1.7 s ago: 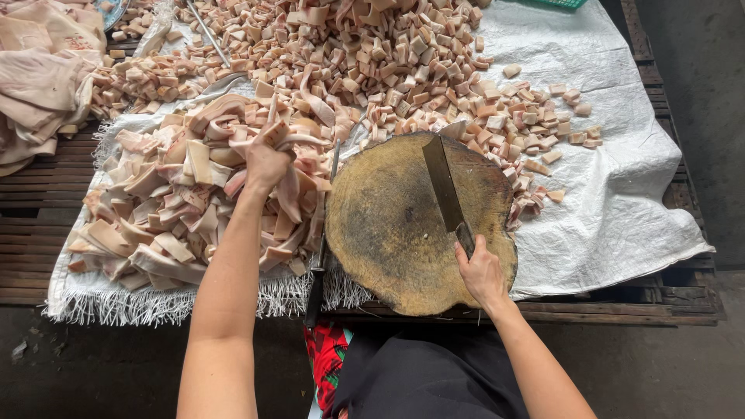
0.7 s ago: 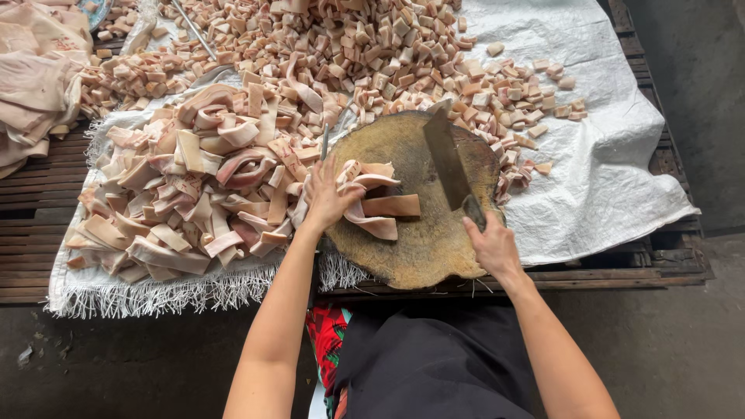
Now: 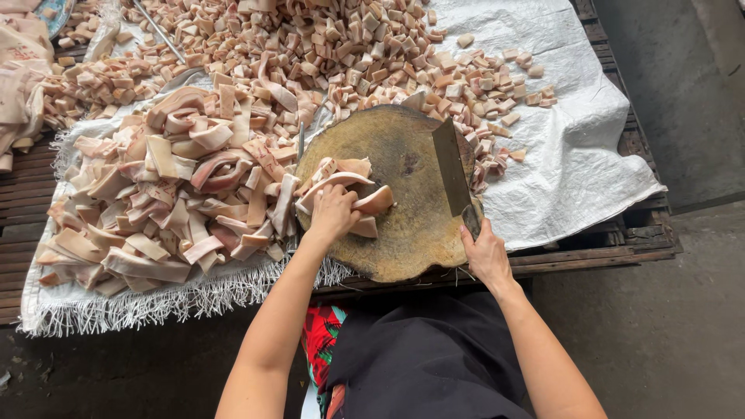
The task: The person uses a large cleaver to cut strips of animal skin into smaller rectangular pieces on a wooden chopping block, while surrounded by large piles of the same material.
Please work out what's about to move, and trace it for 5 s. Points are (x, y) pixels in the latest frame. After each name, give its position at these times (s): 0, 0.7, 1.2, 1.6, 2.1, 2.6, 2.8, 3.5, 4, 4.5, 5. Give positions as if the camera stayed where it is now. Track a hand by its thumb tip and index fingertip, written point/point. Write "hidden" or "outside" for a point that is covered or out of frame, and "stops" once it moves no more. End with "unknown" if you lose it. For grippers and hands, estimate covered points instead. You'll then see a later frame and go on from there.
large metal cleaver: (454, 175) (471, 177) (507, 172) (437, 220) (416, 249) (410, 233) (424, 207) (426, 167) stops
handful of skin strips: (347, 192) (340, 137) hidden hidden hidden hidden hidden hidden hidden hidden hidden
pink and tan skin strip: hidden (341, 214) (341, 214) (351, 236) (337, 252) (327, 264) (327, 264) (325, 266) (328, 176) (323, 172) (324, 170)
long ragged skin strip: hidden hidden hidden hidden (364, 227) (332, 176) (331, 161) (341, 147) stops
left hand: (356, 211)/(353, 202) (343, 112)/(348, 105) (403, 224)/(399, 196) (356, 213)/(357, 210) (371, 227)/(363, 224) (351, 185)/(342, 187) (331, 170)/(320, 152) (326, 277)/(327, 263) (330, 178)/(326, 170) (335, 198)/(335, 188) (394, 195)/(401, 177)
right hand: (462, 228)/(474, 227) (474, 227)/(480, 232) (501, 232)/(506, 238) (461, 272)/(472, 270) (447, 303)/(461, 298) (442, 284)/(452, 279) (450, 264)/(457, 260) (441, 217)/(458, 218) stops

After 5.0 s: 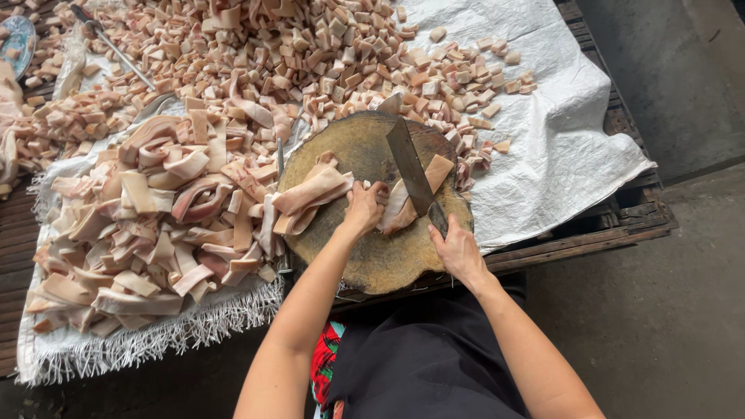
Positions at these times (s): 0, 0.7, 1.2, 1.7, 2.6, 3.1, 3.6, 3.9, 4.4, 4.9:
large metal cleaver: (413, 175) (462, 149) (461, 144) (459, 163) (446, 188) (441, 156) (425, 173) (431, 124) (417, 171) (404, 182)
tan skin strip: (430, 183) (430, 183) (430, 183) (427, 187) (397, 192) (405, 201) (390, 206) stops
pale pink skin strip: (395, 201) (395, 201) (395, 201) (409, 191) (342, 205) stops
small pink skin piece: (378, 190) (377, 145) hidden hidden hidden hidden hidden hidden hidden hidden
small tan skin piece: (358, 209) (358, 209) (393, 102) hidden hidden hidden hidden hidden hidden hidden
left hand: (381, 207)/(386, 187) (376, 162)/(380, 150) (412, 132)/(403, 109) (414, 212)/(400, 196) (400, 196)/(393, 171) (384, 210)/(374, 205) (372, 211)/(366, 206) (383, 205)/(378, 203) (384, 203)/(379, 201) (387, 200)/(381, 196)
right hand: (427, 224)/(445, 221) (463, 202)/(469, 208) (464, 196)/(471, 202) (460, 215)/(472, 216) (456, 241)/(466, 236) (460, 225)/(472, 217) (449, 225)/(458, 225) (452, 208)/(462, 202) (440, 226)/(451, 231) (423, 232)/(440, 228)

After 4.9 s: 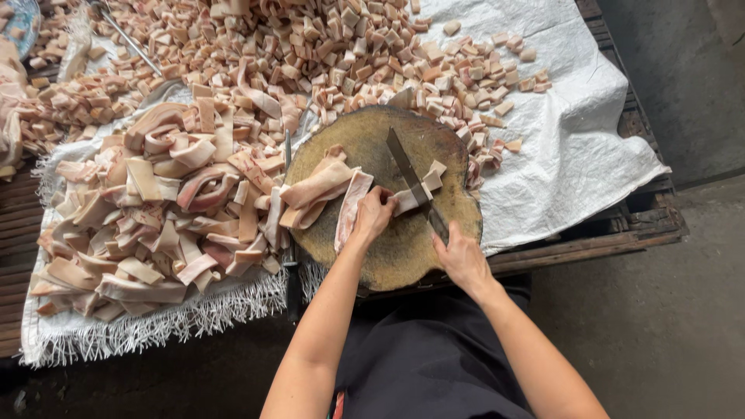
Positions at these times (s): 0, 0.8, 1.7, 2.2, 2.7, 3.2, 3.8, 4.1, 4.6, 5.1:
large metal cleaver: (414, 180) (415, 170) (444, 204) (448, 182) (448, 139) (432, 166) (425, 175) (445, 124) (431, 181) (443, 135)
pale pink skin strip: (350, 207) (350, 207) (355, 207) (407, 207) (405, 208) (404, 209) (406, 208) (412, 206) (388, 201) (405, 198)
left hand: (395, 197)/(389, 193) (395, 197)/(390, 193) (355, 206)/(349, 203) (386, 209)/(386, 207) (384, 214)/(376, 214) (384, 213)/(380, 212) (391, 208)/(386, 208) (395, 206)/(392, 206) (388, 196)/(387, 199) (390, 206)/(383, 205)
right hand: (432, 232)/(449, 228) (438, 224)/(450, 232) (472, 249)/(485, 245) (467, 238)/(481, 238) (461, 232)/(471, 227) (453, 230)/(463, 228) (448, 234)/(460, 238) (456, 222)/(466, 225) (451, 237)/(458, 246) (456, 221)/(468, 216)

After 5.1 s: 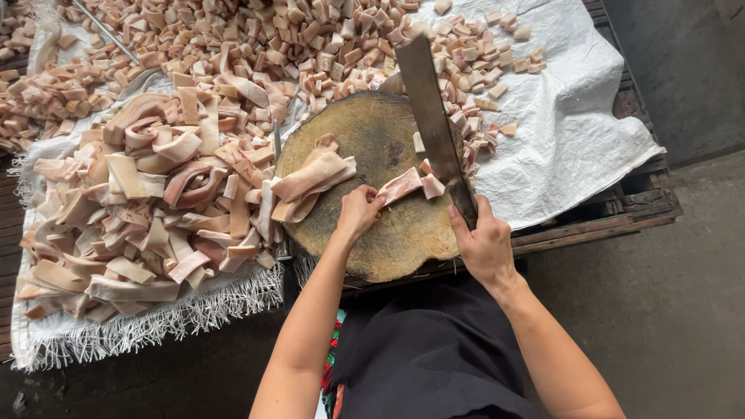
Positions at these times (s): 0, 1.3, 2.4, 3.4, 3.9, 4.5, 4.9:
large metal cleaver: (434, 122) (413, 176) (468, 164) (489, 130) (456, 174) (461, 174) (459, 130)
pink and tan skin strip: (307, 176) (307, 176) (307, 176) (307, 176) (312, 172) (408, 182) (408, 185)
left hand: (383, 197)/(376, 195) (378, 193)/(377, 188) (416, 200)/(392, 173) (347, 128)/(350, 115) (303, 187)/(290, 163) (382, 189)/(376, 180) (380, 192)/(369, 192)
right hand: (451, 211)/(463, 205) (440, 231)/(452, 233) (472, 233)/(481, 235) (490, 196)/(496, 203) (468, 235)/(481, 228) (472, 233)/(480, 225) (475, 221)/(489, 205)

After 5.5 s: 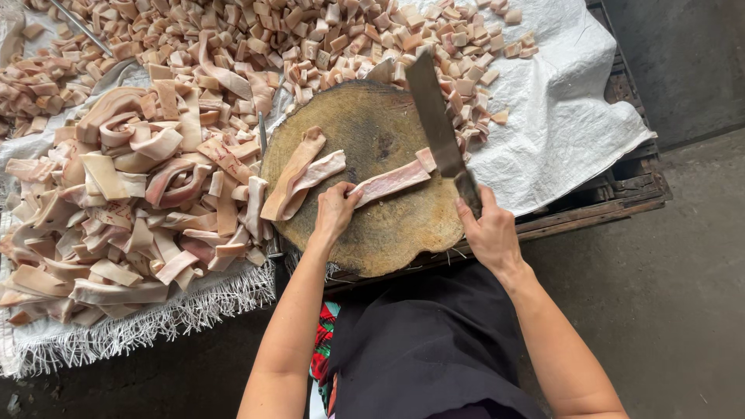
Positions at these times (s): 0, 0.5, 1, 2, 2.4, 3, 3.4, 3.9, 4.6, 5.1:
large metal cleaver: (438, 123) (421, 154) (410, 164) (424, 117) (399, 160) (390, 177) (447, 143) (468, 135) (459, 154) (458, 165)
long ragged skin strip: (292, 173) (292, 173) (292, 173) (292, 173) (292, 173) (292, 173) (292, 173) (292, 173) (330, 134) (299, 210)
row of cut skin pieces: hidden hidden (417, 161) (417, 161) (417, 161) (417, 161) (408, 168) (449, 95) hidden hidden
left hand: (360, 190)/(354, 187) (362, 191)/(357, 188) (367, 188)/(363, 187) (379, 185)/(374, 182) (380, 185)/(375, 183) (380, 181)/(374, 178) (391, 189)/(375, 166) (434, 137)/(421, 105) (306, 191)/(292, 172) (280, 180)/(284, 186)
right hand: (458, 201)/(469, 191) (445, 212)/(455, 210) (428, 217)/(444, 207) (444, 207)/(455, 202) (426, 217)/(438, 221) (415, 225)/(432, 219) (458, 215)/(466, 216) (464, 193)/(467, 205) (469, 222)/(476, 223) (463, 226)/(475, 228)

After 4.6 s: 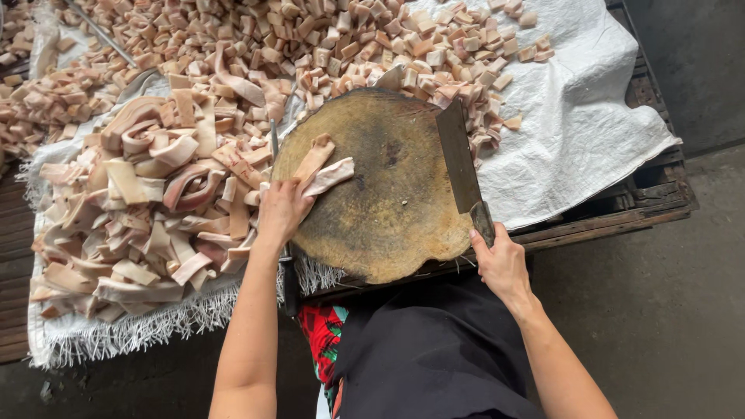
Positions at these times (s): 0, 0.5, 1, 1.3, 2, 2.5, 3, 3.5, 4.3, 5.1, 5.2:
large metal cleaver: (461, 163) (460, 174) (460, 172) (463, 153) (446, 150) (423, 178) (450, 103) (440, 136) (444, 105) (397, 167) (399, 184)
long ragged skin strip: (305, 170) (287, 187) (401, 175) (405, 187) (395, 193) (393, 196) (397, 192) (393, 193) (397, 189) (396, 191) (394, 195)
left hand: (309, 199)/(296, 180) (283, 190)/(288, 195) (385, 186)/(388, 189) (379, 192)/(373, 189) (362, 204)/(356, 198) (363, 204)/(357, 198) (374, 199)/(369, 193) (377, 198)/(370, 193) (384, 191)/(379, 186) stops
right hand: (471, 233)/(479, 233) (466, 237)/(478, 238) (463, 235)/(474, 240) (474, 224)/(484, 221) (464, 215)/(472, 220) (438, 233)/(455, 226) (456, 214)/(468, 210) (460, 216)/(471, 211) (454, 213)/(463, 213) (421, 230)/(437, 224) (423, 237)/(441, 233)

